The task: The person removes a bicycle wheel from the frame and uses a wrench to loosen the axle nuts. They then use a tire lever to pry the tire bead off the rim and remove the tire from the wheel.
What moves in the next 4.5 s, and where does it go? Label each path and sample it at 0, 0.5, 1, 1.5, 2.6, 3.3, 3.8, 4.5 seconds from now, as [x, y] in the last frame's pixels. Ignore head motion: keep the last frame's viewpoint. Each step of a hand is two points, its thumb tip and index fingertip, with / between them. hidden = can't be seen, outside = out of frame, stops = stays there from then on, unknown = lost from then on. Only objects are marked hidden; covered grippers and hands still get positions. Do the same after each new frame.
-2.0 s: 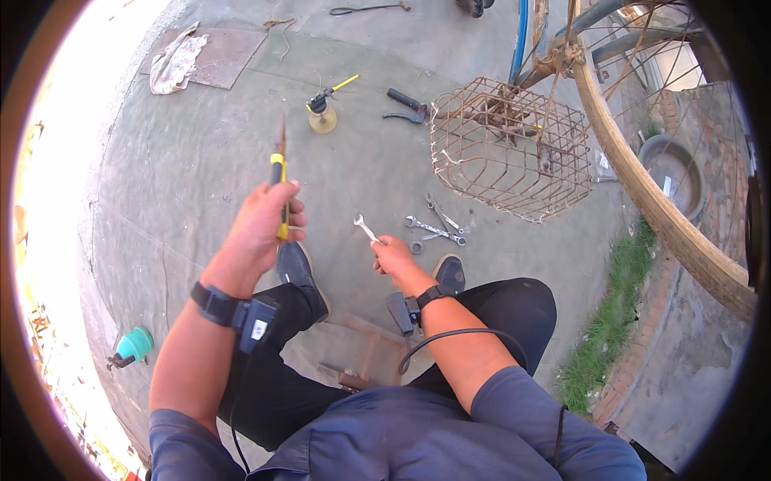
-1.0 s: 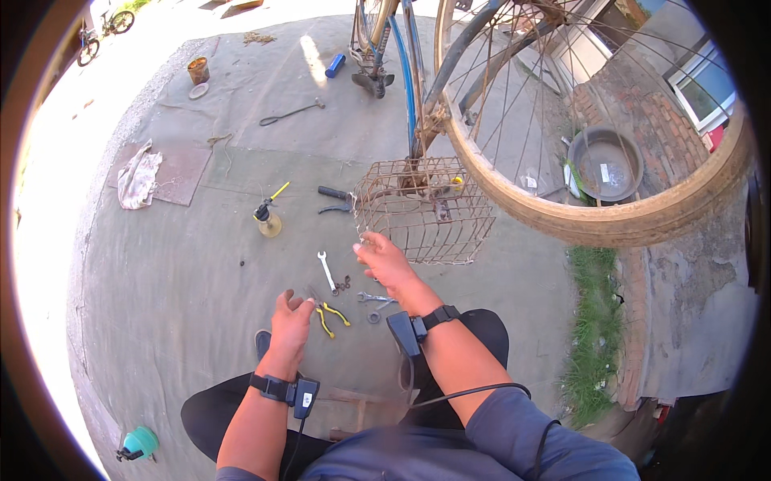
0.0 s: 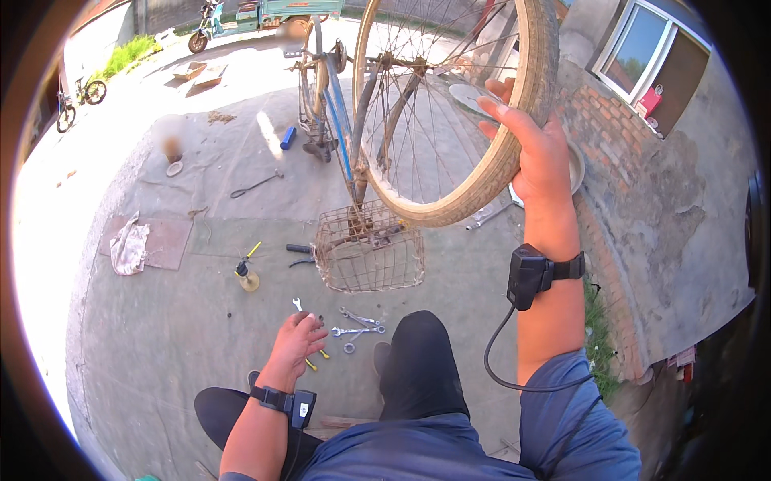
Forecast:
bicycle front wheel with tire: [440, 78] [427, 77] [471, 53] [554, 39] [142, 161] [146, 342] [162, 376] [154, 371]
left hand: [313, 315]/[308, 312] [402, 216]/[416, 221] [429, 189]/[447, 193] [479, 184]/[498, 189] [232, 340]/[247, 328] [233, 417]/[255, 412] [104, 400]/[80, 382] [92, 379]/[79, 374]
right hand: [503, 102]/[509, 79] [506, 76]/[501, 66] [631, 69]/[609, 38] unknown

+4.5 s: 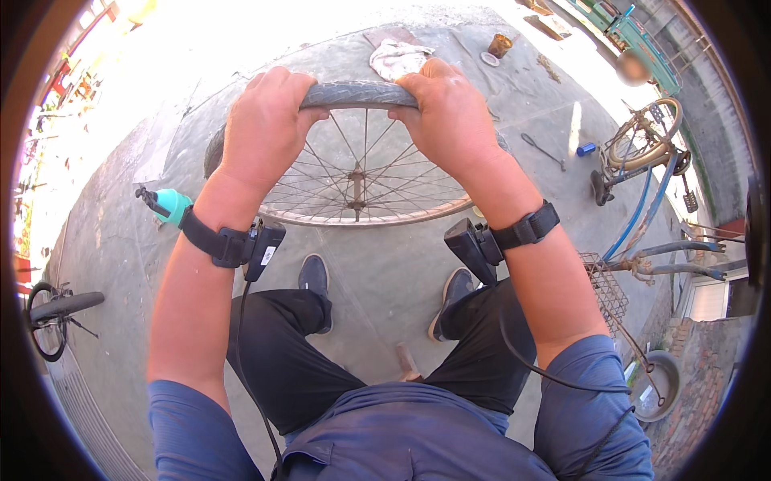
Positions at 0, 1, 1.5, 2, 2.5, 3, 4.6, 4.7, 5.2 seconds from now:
bicycle front wheel with tire: [357, 172] [339, 177] [346, 175] [362, 183] [373, 189] [369, 191] [368, 208] [366, 208] [356, 225]
left hand: [319, 111]/[309, 87] [327, 127]/[332, 94] [314, 131]/[316, 100] [247, 143]/[242, 111] [361, 138]/[362, 108] [352, 137]/[353, 115] [339, 143]/[329, 124] [335, 141]/[326, 123] [292, 185]/[288, 153]
right hand: [396, 108]/[400, 88] [423, 148]/[435, 128] [417, 149]/[432, 128] [450, 164]/[464, 139] [418, 146]/[425, 123] [401, 144]/[415, 135] [391, 140]/[402, 118] [385, 138]/[398, 119] [462, 198]/[467, 173]

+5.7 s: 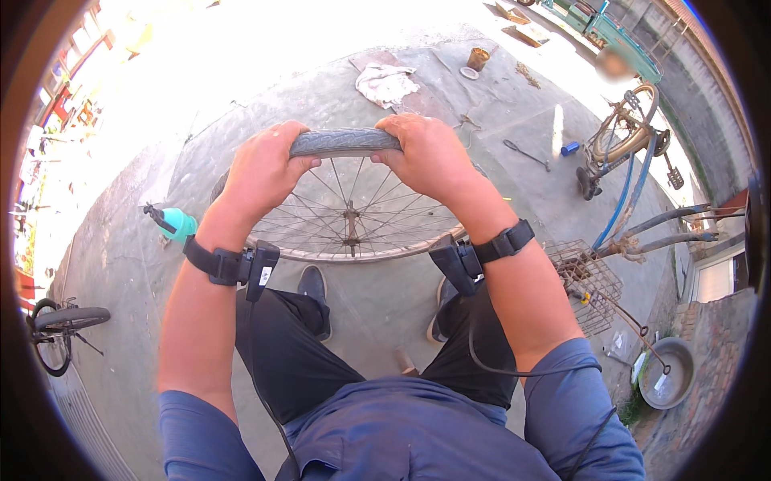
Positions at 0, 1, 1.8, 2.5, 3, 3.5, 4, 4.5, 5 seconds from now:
bicycle front wheel with tire: [349, 209] [358, 214] [363, 195] [356, 214] [355, 203] [341, 216] [351, 203] [350, 193] [338, 204]
left hand: [314, 160]/[305, 141] [323, 166]/[312, 143] [328, 131]/[317, 115] [326, 167]/[320, 150] [322, 145]/[322, 130] [311, 171]/[306, 153] [320, 151]/[322, 131] [308, 150]/[325, 128] [308, 177]/[316, 154]
right hand: [375, 155]/[380, 138] [383, 157]/[389, 133] [370, 125]/[376, 110] [379, 162]/[383, 142] [375, 145]/[380, 130] [398, 173]/[399, 149] [401, 155]/[399, 138] [400, 158]/[401, 134] [350, 158]/[354, 186]

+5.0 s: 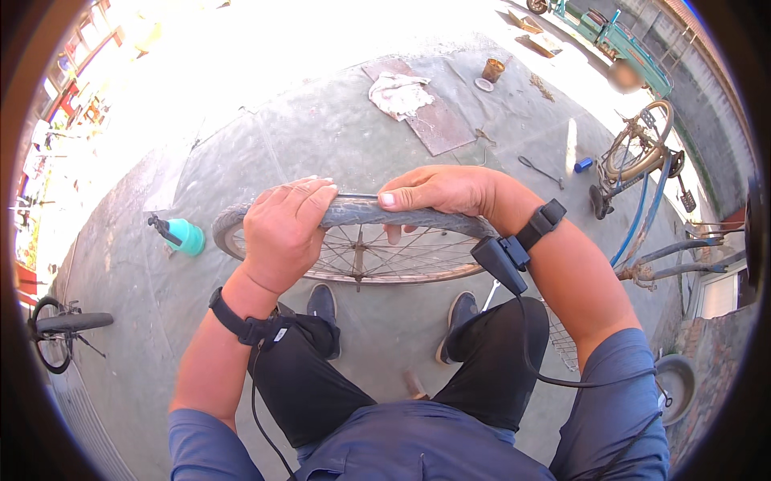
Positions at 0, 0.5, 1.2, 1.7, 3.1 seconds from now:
bicycle front wheel with tire: [359, 244] [360, 262] [379, 250] [378, 240] [381, 225]
left hand: [327, 212]/[336, 189] [310, 248]/[303, 219] [346, 193]/[313, 199] [348, 170]/[323, 197] [369, 150]/[347, 163]
right hand: [374, 197]/[375, 222] [395, 225]/[391, 213] [401, 191]/[426, 184] [398, 167]/[419, 188] [390, 152]/[407, 179]

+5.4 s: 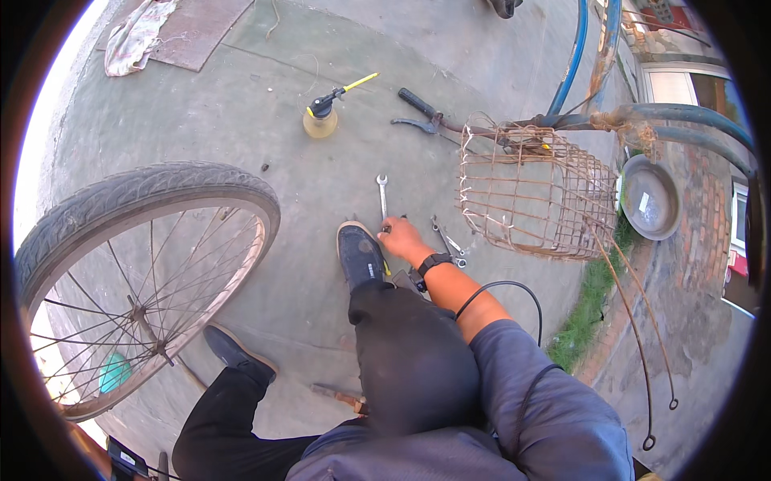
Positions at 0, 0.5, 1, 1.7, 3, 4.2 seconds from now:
bicycle front wheel with tire: hidden [141, 301] [137, 291] [134, 295] [141, 297] outside
small silver combination wrenches: [445, 236] [445, 236] [445, 236] [445, 236] [430, 243] hidden
right hand: [379, 236]/[384, 228] [383, 233]/[387, 229] [401, 298]/[405, 295] [422, 266]/[428, 260] [428, 252]/[432, 249] unknown

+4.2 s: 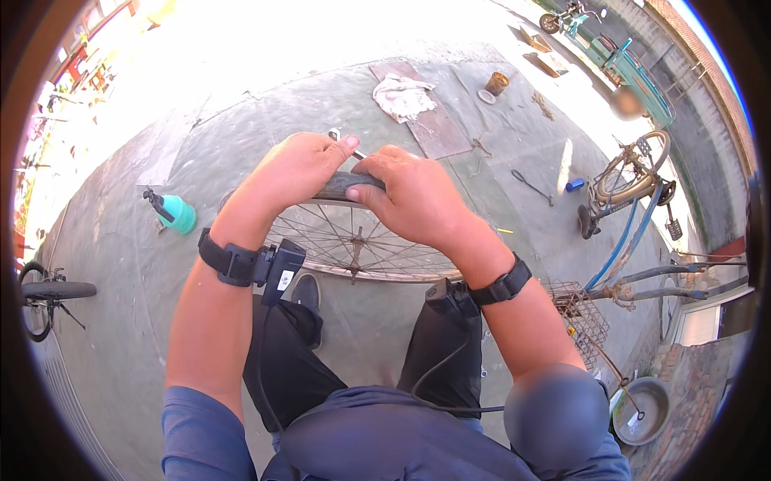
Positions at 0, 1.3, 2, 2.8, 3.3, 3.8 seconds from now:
small silver combination wrenches: [351, 149] [289, 230] [296, 190] [299, 181] [300, 176] [310, 180]
left hand: [349, 141]/[325, 169] [310, 217]/[304, 205] [283, 192]/[278, 187] [291, 171]/[282, 167] [296, 178]/[284, 181] [315, 176]/[314, 187]
right hand: [353, 194]/[359, 174] [352, 183]/[366, 179] [344, 178]/[359, 178] [337, 161]/[353, 164] [339, 157]/[357, 159] [346, 154]/[361, 147]

